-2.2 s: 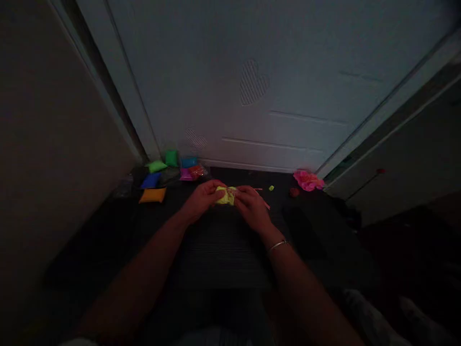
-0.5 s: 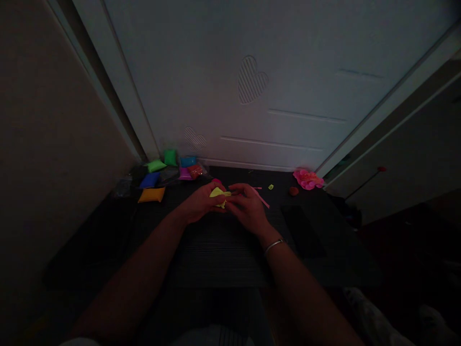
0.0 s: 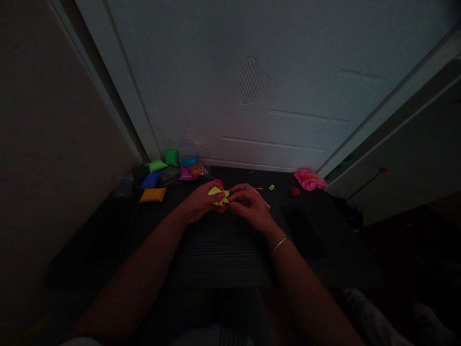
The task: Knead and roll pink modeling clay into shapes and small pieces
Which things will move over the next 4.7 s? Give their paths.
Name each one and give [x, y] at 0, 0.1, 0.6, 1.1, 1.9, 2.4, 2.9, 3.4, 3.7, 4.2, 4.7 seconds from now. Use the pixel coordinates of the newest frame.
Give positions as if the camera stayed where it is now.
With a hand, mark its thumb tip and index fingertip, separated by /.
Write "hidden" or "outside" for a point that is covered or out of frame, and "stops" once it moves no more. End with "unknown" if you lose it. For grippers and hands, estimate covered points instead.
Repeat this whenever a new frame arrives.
yellow clay packet: [219, 196] [219, 195] [220, 196] [198, 183] [185, 188] [177, 191] stops
left hand: [228, 196]/[223, 192] [227, 194]/[223, 191] [230, 200]/[225, 194] [209, 186]/[204, 181] [194, 186]/[186, 179] [233, 191]/[238, 195] [228, 193]/[229, 194] [230, 194]/[232, 190] [229, 192]/[231, 189] [232, 195]/[234, 190] [232, 195]/[235, 191]
right hand: [230, 204]/[229, 201] [230, 203]/[228, 197] [226, 207]/[226, 207] [241, 192]/[239, 195] [236, 195]/[233, 188] [232, 200]/[233, 198] [238, 199]/[231, 192] [234, 199]/[230, 190] [232, 201]/[227, 194] [234, 199]/[232, 196] [234, 199]/[232, 196]

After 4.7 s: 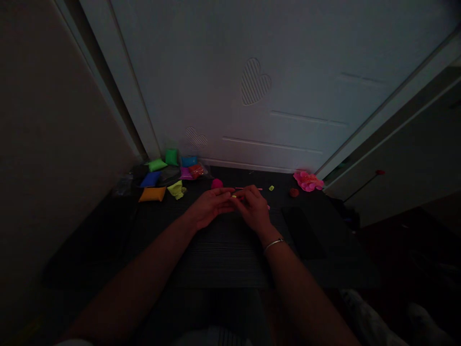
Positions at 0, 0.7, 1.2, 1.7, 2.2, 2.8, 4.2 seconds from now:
right hand: [234, 199]/[231, 197] [252, 187]/[247, 182] [247, 188]/[245, 185] [234, 197]/[234, 195] [237, 197]/[229, 192] [234, 198]/[230, 196] [247, 197]/[240, 194]

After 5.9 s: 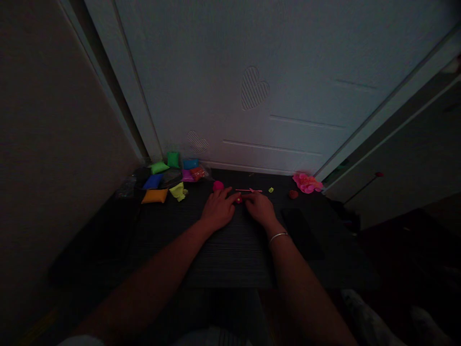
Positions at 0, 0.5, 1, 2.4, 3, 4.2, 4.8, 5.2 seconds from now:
yellow clay packet: [179, 192] [179, 192] [179, 192] [179, 192] [180, 190] [219, 244] [228, 236] [223, 245]
left hand: [232, 205]/[240, 194] [226, 201]/[232, 188] [225, 198]/[230, 186] [211, 179]/[212, 172] [185, 192]/[186, 181] [224, 241]/[222, 236] [226, 235]/[227, 234] [222, 239]/[220, 245]
right hand: [247, 201]/[240, 199] [241, 200]/[240, 192] [236, 203]/[237, 196] [238, 201]/[242, 191] [265, 190]/[255, 192] [231, 241]/[224, 245] [238, 234]/[229, 240] [232, 237]/[226, 243]

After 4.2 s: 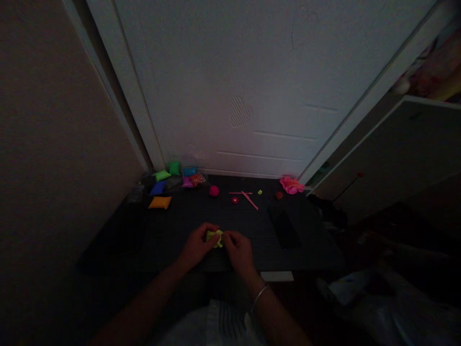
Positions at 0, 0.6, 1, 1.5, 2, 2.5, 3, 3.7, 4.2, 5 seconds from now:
yellow clay packet: [215, 238] [222, 231] [218, 238] [220, 230] [218, 230] [216, 226] [217, 231] [217, 231] [214, 235] [213, 239]
left hand: [219, 236]/[218, 232] [221, 230]/[222, 230] [217, 233]/[216, 239] [219, 238]/[218, 221] [218, 237]/[218, 226] [217, 234]/[217, 224] [219, 238]/[221, 228] [220, 239]/[222, 224] [216, 231]/[222, 230] [217, 230]/[219, 234]
right hand: [225, 235]/[220, 240] [230, 229]/[223, 234] [226, 232]/[221, 238] [232, 227]/[226, 229] [231, 225]/[228, 230] [227, 233]/[222, 230] [219, 242]/[217, 232] [217, 235]/[214, 231] [214, 240]/[209, 241] [208, 248]/[207, 237]

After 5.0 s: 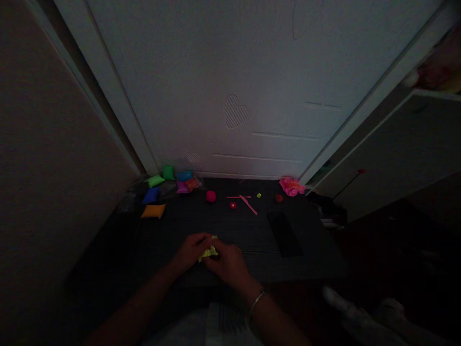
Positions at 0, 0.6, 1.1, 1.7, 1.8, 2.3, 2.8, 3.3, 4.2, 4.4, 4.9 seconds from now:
yellow clay packet: [210, 249] [212, 240] [212, 243] [214, 243] [213, 243] [212, 240] [213, 243] [214, 243] [211, 236] [211, 239] [212, 241]
left hand: [214, 240]/[217, 243] [214, 241]/[215, 240] [214, 245]/[216, 242] [213, 245]/[215, 239] [212, 243]/[214, 237] [214, 247]/[216, 234] [215, 253]/[217, 237] [216, 250]/[217, 237] [214, 241]/[214, 231] [215, 244]/[215, 234] [215, 245]/[215, 237]
right hand: [205, 259]/[204, 247] [211, 251]/[207, 247] [209, 254]/[209, 249] [208, 255]/[208, 249] [208, 253]/[209, 250] [211, 252]/[209, 240] [213, 256]/[211, 256] [214, 255]/[214, 254] [215, 252]/[213, 238] [213, 253]/[210, 243] [213, 250]/[212, 249]

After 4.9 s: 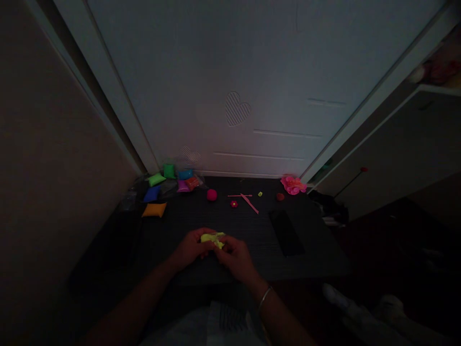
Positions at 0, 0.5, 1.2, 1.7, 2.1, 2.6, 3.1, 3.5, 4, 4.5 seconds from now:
left hand: [216, 243]/[216, 236] [216, 242]/[216, 234] [212, 239]/[211, 229] [213, 248]/[210, 236] [212, 245]/[206, 235] [209, 243]/[213, 232] [210, 244]/[211, 234] [212, 243]/[211, 234] [212, 244]/[212, 235] [212, 248]/[213, 240]
right hand: [214, 249]/[213, 248] [214, 246]/[218, 247] [221, 244]/[219, 236] [220, 242]/[216, 239] [214, 246]/[210, 240] [212, 249]/[208, 237] [209, 252]/[206, 239] [209, 248]/[206, 242] [207, 250]/[202, 249] [208, 251]/[206, 256]

